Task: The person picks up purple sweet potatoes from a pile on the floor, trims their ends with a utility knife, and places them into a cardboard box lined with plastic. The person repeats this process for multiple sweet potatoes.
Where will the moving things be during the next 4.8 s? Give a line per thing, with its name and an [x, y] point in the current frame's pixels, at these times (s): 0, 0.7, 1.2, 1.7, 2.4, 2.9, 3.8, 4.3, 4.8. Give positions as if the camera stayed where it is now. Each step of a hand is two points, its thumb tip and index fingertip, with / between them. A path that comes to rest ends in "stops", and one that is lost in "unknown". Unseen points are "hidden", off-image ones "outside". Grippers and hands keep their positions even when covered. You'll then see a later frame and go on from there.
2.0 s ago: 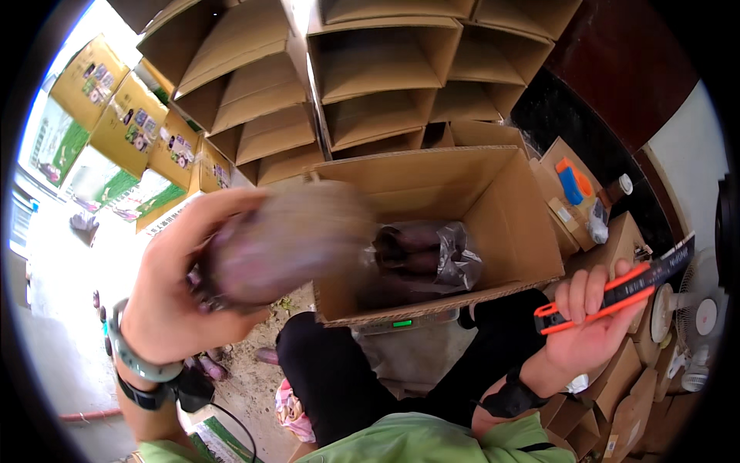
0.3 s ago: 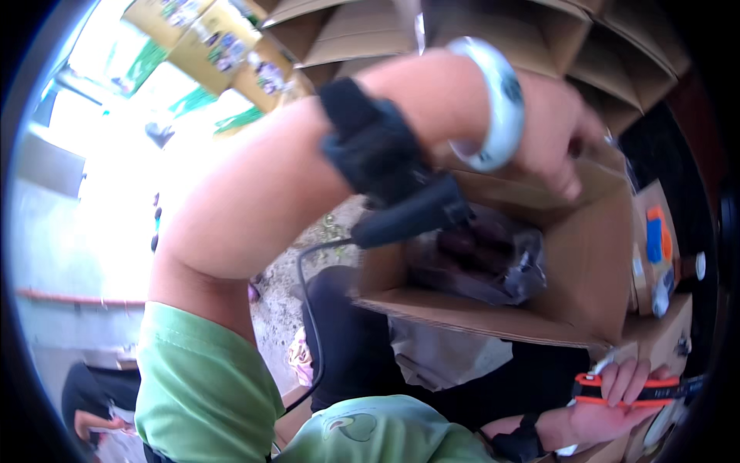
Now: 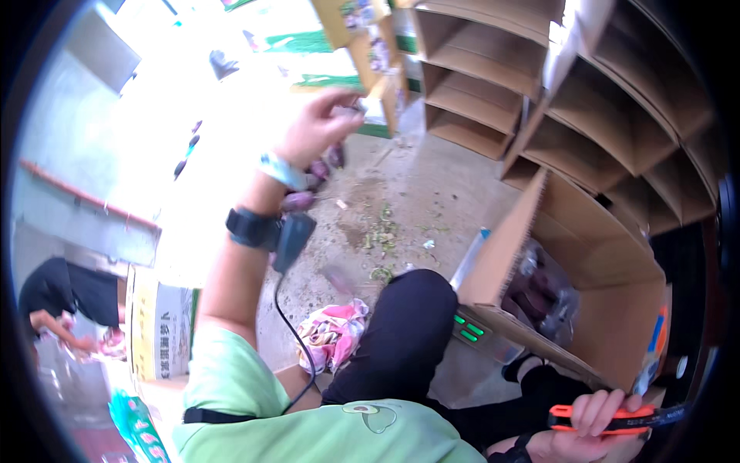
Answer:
orange and black utility knife: [613, 420] [362, 250] [360, 237] [373, 254] [386, 254] [324, 268] [359, 231] [320, 279] [351, 235]
purple sweet potato: [298, 201] [298, 201] [295, 204] [355, 251] [351, 249] [290, 241] [283, 263] [285, 264] [287, 274]
left hand: [365, 127]/[367, 105] [326, 226]/[326, 219] [323, 208]/[325, 209] [338, 235]/[344, 237] [344, 241]/[342, 241] [269, 236]/[289, 223] [260, 255]/[281, 242] [266, 253]/[288, 243] [266, 260]/[289, 250]
right hand: [641, 435]/[640, 403] [375, 241]/[352, 249] [365, 236]/[348, 250] [386, 251]/[362, 257] [398, 252]/[372, 255] [323, 278]/[334, 259] [351, 246]/[362, 230] [319, 292]/[324, 267] [342, 255]/[354, 232]

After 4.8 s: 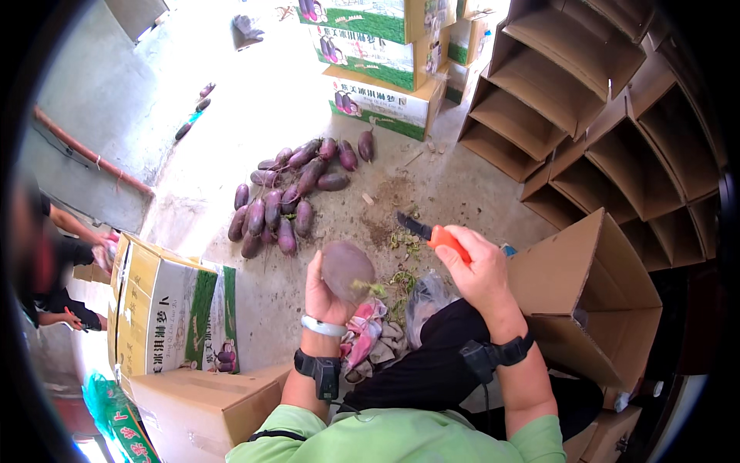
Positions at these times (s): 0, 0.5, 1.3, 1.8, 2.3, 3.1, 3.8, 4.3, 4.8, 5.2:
orange and black utility knife: [441, 240] [404, 288] [407, 290] [428, 262] [484, 296] [641, 392] stops
purple sweet potato: [347, 271] [356, 271] [356, 281] [331, 281] [323, 270] [652, 316] [556, 285] [559, 279] stops
clear plastic liner bag: hidden hidden hidden hidden hidden [574, 323] [574, 323] [571, 320] [583, 328] [618, 332]
left hand: [317, 252]/[343, 245] [327, 249]/[355, 244] [328, 259]/[355, 255] [308, 268]/[316, 259] [302, 253]/[306, 243] [624, 331]/[646, 304] [544, 288]/[547, 284] [556, 315]/[552, 304] [588, 331]/[589, 330] [624, 328]/[622, 328]
right hand: [432, 259]/[441, 238] [403, 301]/[409, 277] [406, 298]/[408, 274] [419, 271]/[433, 260] [475, 307]/[493, 293] [652, 395]/[650, 376] [646, 412]/[647, 389] [645, 410]/[642, 383] stops

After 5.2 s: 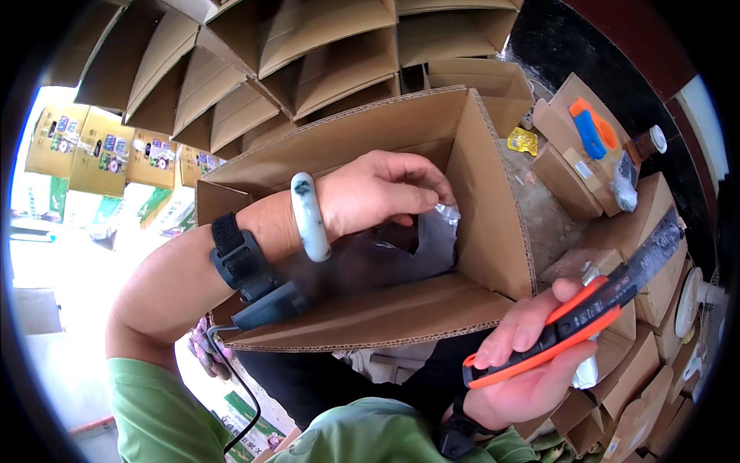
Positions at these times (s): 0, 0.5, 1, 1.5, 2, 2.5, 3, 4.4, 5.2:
orange and black utility knife: [578, 318] [572, 318] [574, 307] [536, 377] [314, 407] [297, 399] [296, 396] [581, 362] [614, 278]
clear plastic liner bag: [387, 249] [364, 246] [313, 284] stops
pink patterned cloth: [272, 392] [272, 392] [272, 392] [282, 385] [298, 376] [303, 371] [295, 378] stops
left hand: [432, 205]/[445, 198] [276, 258]/[280, 248] [256, 275]/[252, 232] [289, 362]/[286, 354] [318, 375]/[316, 370] [322, 370]/[320, 364] [301, 374]/[289, 372] [287, 382]/[282, 381] [295, 369]/[294, 366]
right hand: [604, 351]/[562, 274] [616, 334]/[579, 260] [609, 305]/[592, 241] [594, 408]/[584, 306] [305, 425]/[302, 369] [285, 393]/[280, 375] [290, 397]/[287, 380] [618, 377]/[611, 298] [651, 267]/[628, 234]

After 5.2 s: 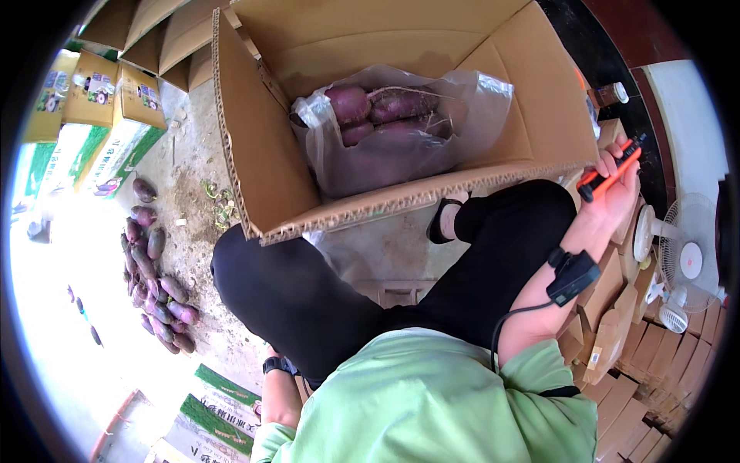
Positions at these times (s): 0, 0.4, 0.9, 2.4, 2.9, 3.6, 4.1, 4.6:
orange and black utility knife: [613, 170] [608, 172] [629, 276] [203, 320] [191, 324] [190, 334] [166, 274] [645, 204]
purple sweet potato: [183, 313] [183, 313] [183, 313] [205, 306] [194, 321] [181, 343] [166, 374] [111, 348]
left hand: [268, 319]/[266, 315] [268, 311]/[266, 312] [267, 318]/[264, 318] [210, 303]/[215, 303] [209, 313]/[193, 296] [209, 334]/[171, 322] [191, 368]/[160, 351] [128, 371]/[107, 323]
right hand: [640, 163]/[622, 136] [632, 159]/[618, 143] [673, 284]/[633, 172] [197, 317]/[199, 314] [194, 335]/[186, 313] [194, 345]/[186, 321] [170, 288]/[169, 264] [685, 227]/[626, 105]

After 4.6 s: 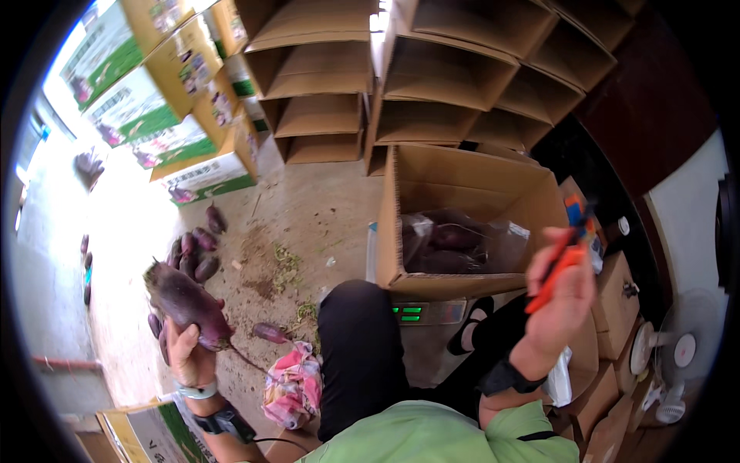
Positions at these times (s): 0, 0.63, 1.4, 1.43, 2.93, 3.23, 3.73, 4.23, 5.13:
orange and black utility knife: [561, 262] [614, 285] [608, 286] [606, 287] [570, 309] [309, 323] [275, 310] [268, 310] [264, 324]
purple sweet potato: [188, 304] [465, 229] [458, 255] [460, 245] stops
purple sweet potato: [202, 315] [202, 315] [202, 315] [202, 315] [202, 315] [202, 315] [201, 312] [221, 315] [227, 310]
left hand: [192, 330]/[184, 288] [450, 244]/[443, 217] [449, 265]/[449, 247] [459, 258]/[460, 239] [280, 369]/[280, 366] [268, 352]/[264, 350] [209, 318]/[197, 323] [223, 309]/[210, 308] [199, 321]/[212, 302]
right hand: [577, 262]/[555, 230] [629, 290]/[618, 265] [626, 288]/[613, 263] [626, 288]/[613, 262] [602, 310]/[571, 271] [315, 316]/[300, 316] [274, 308]/[273, 316] [267, 307]/[266, 316] [262, 332]/[262, 318]

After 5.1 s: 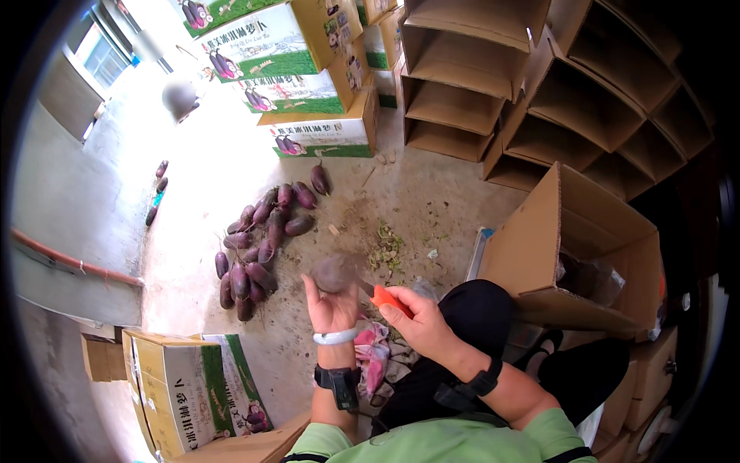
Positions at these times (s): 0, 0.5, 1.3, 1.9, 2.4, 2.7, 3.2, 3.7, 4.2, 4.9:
orange and black utility knife: [385, 300] [409, 265] [672, 343] [670, 343] [666, 348] [662, 345] [619, 367] [520, 400] [517, 394] hidden
purple sweet potato: [338, 273] [312, 276] [606, 237] [568, 260] [547, 253] [547, 253] [547, 253] [547, 253] [547, 253] hidden
left hand: [298, 277]/[320, 260] [280, 273]/[307, 254] [607, 268]/[613, 221] [576, 276]/[585, 259] [606, 256]/[618, 234] [529, 242]/[534, 205] [351, 308]/[348, 297] [327, 293]/[325, 281] [326, 294]/[327, 282] [341, 358]/[321, 344]
right hand: [382, 308]/[381, 293] [412, 275]/[402, 270] [684, 352]/[685, 324] [683, 349]/[680, 326] [681, 355]/[682, 328] [679, 348]/[678, 325] [624, 354]/[625, 349] [520, 398]/[520, 400] [519, 393]/[519, 394] [560, 406]/[554, 401]

